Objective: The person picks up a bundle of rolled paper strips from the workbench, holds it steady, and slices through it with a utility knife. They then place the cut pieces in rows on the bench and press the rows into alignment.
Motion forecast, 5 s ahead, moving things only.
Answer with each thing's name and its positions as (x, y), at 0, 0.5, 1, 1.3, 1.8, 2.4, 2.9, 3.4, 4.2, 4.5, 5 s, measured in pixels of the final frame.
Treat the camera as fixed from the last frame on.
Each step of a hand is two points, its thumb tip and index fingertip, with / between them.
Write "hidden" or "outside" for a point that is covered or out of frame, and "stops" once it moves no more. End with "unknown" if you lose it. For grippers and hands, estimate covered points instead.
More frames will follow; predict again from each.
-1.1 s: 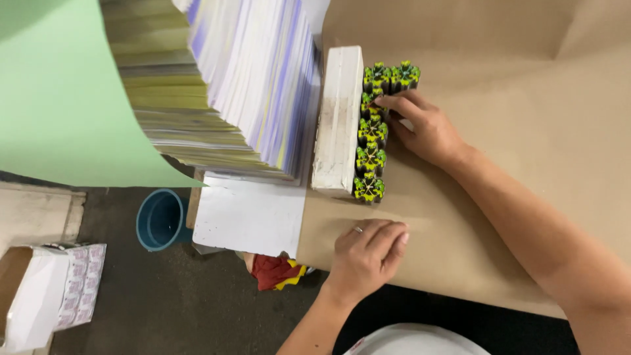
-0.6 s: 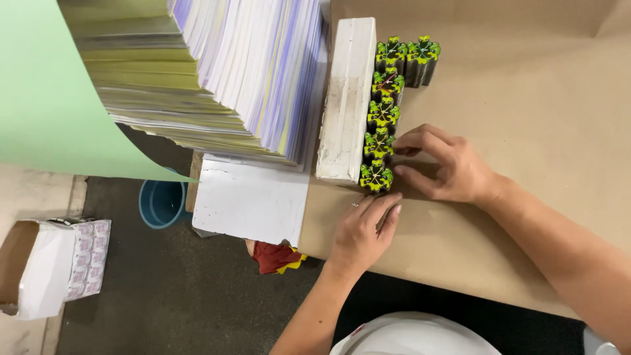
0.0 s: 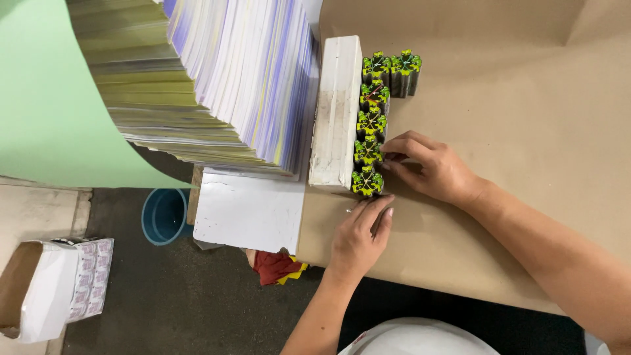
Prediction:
left hand: (391, 212)/(391, 196) (392, 222)/(392, 214) (383, 219)/(378, 201) (384, 222)/(377, 203) (387, 224)/(377, 204) (358, 209)/(299, 182) (354, 180)/(337, 161) (354, 182)/(337, 161) (355, 181)/(323, 143) (359, 176)/(339, 154) (364, 186)/(340, 157)
right hand: (392, 165)/(386, 148) (430, 150)/(429, 132) (391, 139)/(395, 120) (397, 138)/(390, 119) (398, 123)/(388, 106) (395, 128)/(390, 105) (383, 133)/(389, 104) (379, 133)/(389, 105) (378, 133)/(391, 103) (380, 130)/(392, 100) (389, 133)/(392, 100)

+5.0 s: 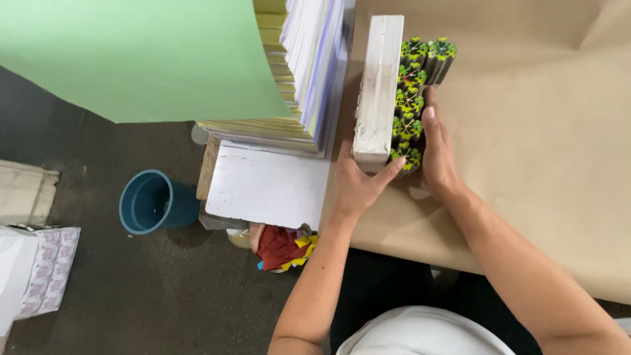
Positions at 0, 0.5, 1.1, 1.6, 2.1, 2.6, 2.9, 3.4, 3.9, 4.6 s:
green and yellow bundle of rolled paper strips: (406, 160) (406, 160) (406, 160) (406, 160) (406, 160) (406, 160) (406, 160) (384, 165) (427, 187) (419, 189)
left hand: (401, 159)/(375, 133) (405, 184)/(363, 143) (400, 254)/(401, 247) (384, 208)/(335, 174) (389, 190)/(330, 151) (388, 187)/(319, 150) (388, 185)/(315, 144) (376, 184)/(316, 142) (354, 184)/(316, 141) (347, 181)/(312, 139)
right hand: (431, 108)/(425, 85) (446, 115)/(429, 90) (426, 124)/(412, 99) (426, 114)/(406, 93) (420, 119)/(411, 98) (428, 111)/(432, 90) (433, 147)/(448, 117) (399, 190)/(396, 155) (426, 209)/(417, 174) (411, 208)/(414, 169)

